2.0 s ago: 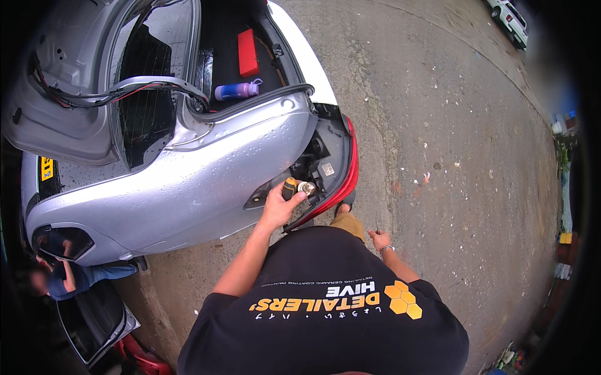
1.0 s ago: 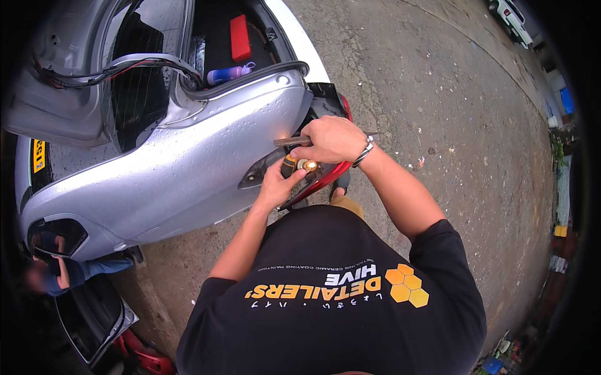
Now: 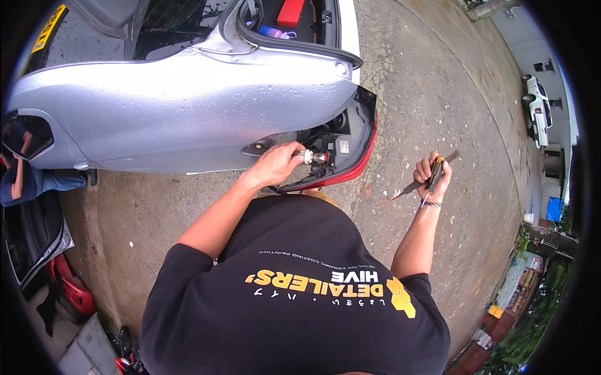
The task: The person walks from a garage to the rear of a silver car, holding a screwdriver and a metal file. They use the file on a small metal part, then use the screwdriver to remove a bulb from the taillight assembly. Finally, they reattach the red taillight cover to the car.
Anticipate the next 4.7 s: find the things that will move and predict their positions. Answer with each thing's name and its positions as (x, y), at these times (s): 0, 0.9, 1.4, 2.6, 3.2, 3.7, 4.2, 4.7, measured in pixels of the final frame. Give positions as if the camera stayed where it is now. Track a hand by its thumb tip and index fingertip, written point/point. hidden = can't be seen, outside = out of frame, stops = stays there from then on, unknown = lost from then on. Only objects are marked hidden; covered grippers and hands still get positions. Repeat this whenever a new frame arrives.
yellow and black screwdriver: (435, 175) (405, 188) (392, 198) (403, 217) (403, 214) (398, 218) (391, 165) (390, 164)
flat metal file: (427, 174) (402, 192) (392, 199) (404, 213) (404, 210) (399, 214) (395, 162) (396, 166)
light bulb in white socket: (313, 157) (303, 164) (292, 164) (306, 164) (307, 157) (314, 158) (307, 159) (317, 154)
left hand: (301, 158)/(301, 152) (293, 165)/(301, 159) (287, 164)/(296, 155) (294, 165)/(303, 157) (294, 158)/(302, 150) (298, 158)/(306, 151) (296, 152)/(304, 147) (310, 156)/(312, 147)
right hand: (447, 161)/(435, 164) (406, 178)/(399, 182) (392, 187)/(386, 192) (402, 205)/(397, 210) (401, 201)/(397, 207) (398, 205)/(393, 210) (382, 158)/(385, 160) (381, 148)/(382, 149)

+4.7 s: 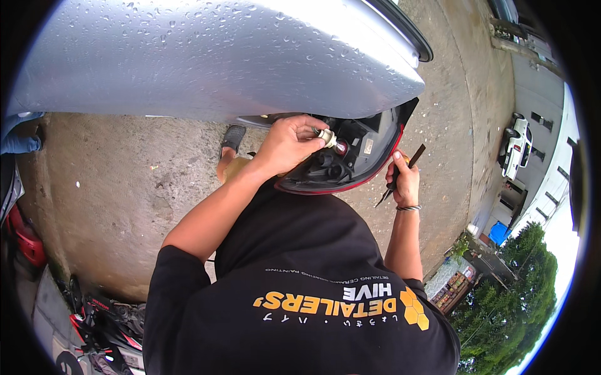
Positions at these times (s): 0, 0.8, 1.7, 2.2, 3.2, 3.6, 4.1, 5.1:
yellow and black screwdriver: (396, 171) (390, 169) (387, 163) (387, 162) (389, 157) (391, 154) (390, 152) (393, 136)
flat metal file: (402, 174) (394, 175) (388, 171) (387, 171) (391, 166) (397, 159) (396, 156) (399, 138)
light bulb in white socket: (331, 141) (336, 146) (327, 142) (327, 142) (325, 126) (332, 144) (326, 140) (327, 143)
red taillight assembly: (353, 156) (355, 153) (352, 146) (351, 146) (353, 144) (351, 146) (350, 146) (343, 140)
left hand: (322, 142)/(326, 130) (329, 151)/(333, 138) (329, 149)/(315, 134) (328, 148)/(319, 135) (318, 144)/(319, 139) (323, 150)/(328, 136) (326, 147)/(319, 133) (327, 144)/(309, 130)
right hand: (395, 151)/(391, 149) (391, 153)/(386, 147) (384, 150)/(381, 142) (384, 149)/(380, 143) (385, 146)/(381, 140) (384, 148)/(379, 143) (383, 148)/(377, 143) (381, 137)/(380, 132)

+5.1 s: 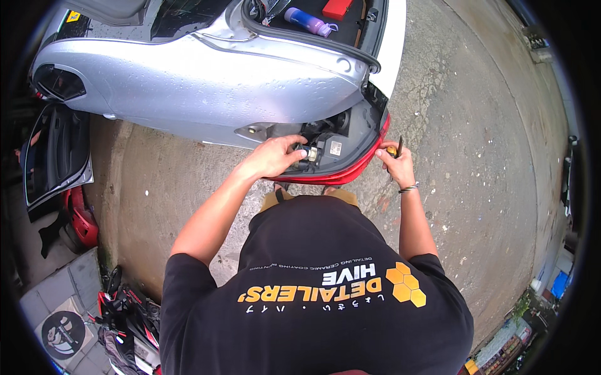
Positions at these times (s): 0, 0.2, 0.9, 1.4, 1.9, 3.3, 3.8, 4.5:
yellow and black screwdriver: (391, 152) (391, 151) (394, 154) (397, 156) (397, 156) (403, 158) stops
flat metal file: (398, 153) (399, 149) (399, 158) (402, 160) (402, 160) (406, 164) stops
light bulb in white socket: (311, 154) (312, 152) (313, 155) (319, 156) stops
red taillight assembly: (334, 156) (335, 154) (339, 158) (349, 159) (354, 158) (368, 165) stops
left hand: (304, 151)/(299, 146) (312, 153)/(306, 148) (311, 154)/(305, 150) (318, 154)/(313, 157) (319, 154)/(314, 153) (321, 158)/(320, 155) stops
right hand: (376, 152)/(379, 150) (376, 150)/(380, 148) (380, 153)/(383, 151) (385, 154)/(387, 153) (386, 153)/(388, 153) (395, 156)/(397, 156) stops

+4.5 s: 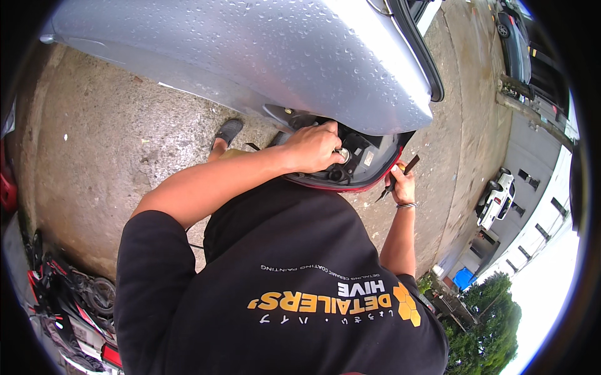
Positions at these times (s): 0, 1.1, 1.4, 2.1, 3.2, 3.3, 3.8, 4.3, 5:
red taillight assembly: (362, 162) (354, 158) (348, 155) (345, 153) stops
left hand: (343, 159)/(334, 152) (335, 160)/(317, 145) (342, 144)/(321, 150) (333, 156)/(314, 152) (332, 143)/(327, 141) (327, 140)/(324, 137) (319, 139)/(319, 136) (332, 151)/(327, 136) (327, 156)/(329, 134)

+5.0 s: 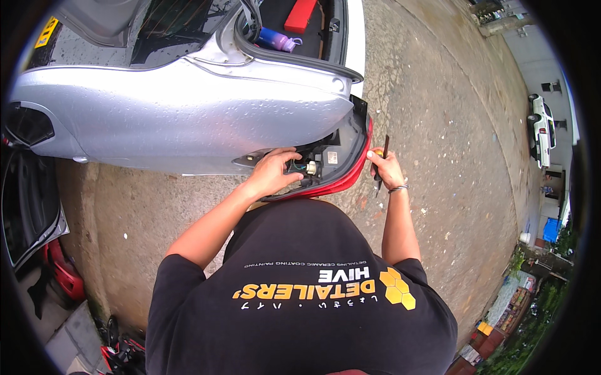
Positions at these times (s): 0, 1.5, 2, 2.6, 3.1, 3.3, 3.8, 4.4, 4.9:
yellow and black screwdriver: (377, 155) (367, 120) (360, 112) (354, 107) (359, 111) (358, 109) (353, 105) stops
flat metal file: (383, 161) (375, 123) (368, 114) (364, 109) (366, 111) (365, 108) (363, 108) (361, 104) (361, 97)
red taillight assembly: (330, 166) (326, 163) (326, 165) (331, 160) (322, 151) stops
left hand: (302, 175)/(299, 158) (267, 200)/(267, 188) (268, 202)/(269, 189) (272, 204)/(282, 185) (263, 165)/(262, 162) (259, 162)/(258, 158) (257, 162)/(254, 159) (316, 163)/(264, 177) (337, 159)/(273, 171)
right hand: (367, 152)/(368, 157) (356, 125)/(353, 107) (354, 114)/(346, 104) (350, 108)/(341, 104) (351, 100)/(345, 101) (351, 101)/(344, 99) (350, 106)/(343, 98) (347, 109)/(342, 100) (348, 111)/(343, 98)

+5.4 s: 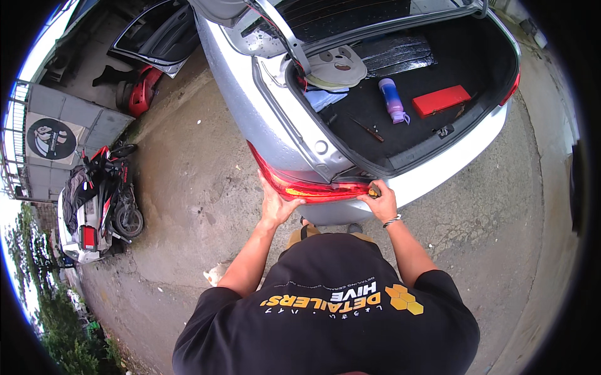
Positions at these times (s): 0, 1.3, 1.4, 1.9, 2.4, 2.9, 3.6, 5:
yellow and black screwdriver: (374, 192) (415, 143) (405, 134) (392, 129) (383, 125) stops
flat metal file: (376, 189) (422, 149) (412, 141) (384, 125) (377, 127) stops
red taillight assembly: (302, 190) (357, 194) stops
screwdriver with reddish-brown handle: (370, 131) (370, 131) (370, 131) (370, 131) (370, 131) (370, 131) (381, 130) (439, 207)
left hand: (306, 201)/(259, 170) (301, 141)/(262, 114) (306, 131)/(269, 106) (296, 127)/(263, 117) (293, 127)/(265, 116) (294, 129)/(264, 119) (285, 131)/(262, 115) (378, 205)/(383, 200)
right hand: (358, 195)/(372, 185) (409, 140)/(409, 137) (401, 133)/(402, 133) (378, 124)/(380, 119) (368, 131)/(368, 132) (370, 127)/(370, 130) (379, 135)/(378, 140) (433, 219)/(431, 215)

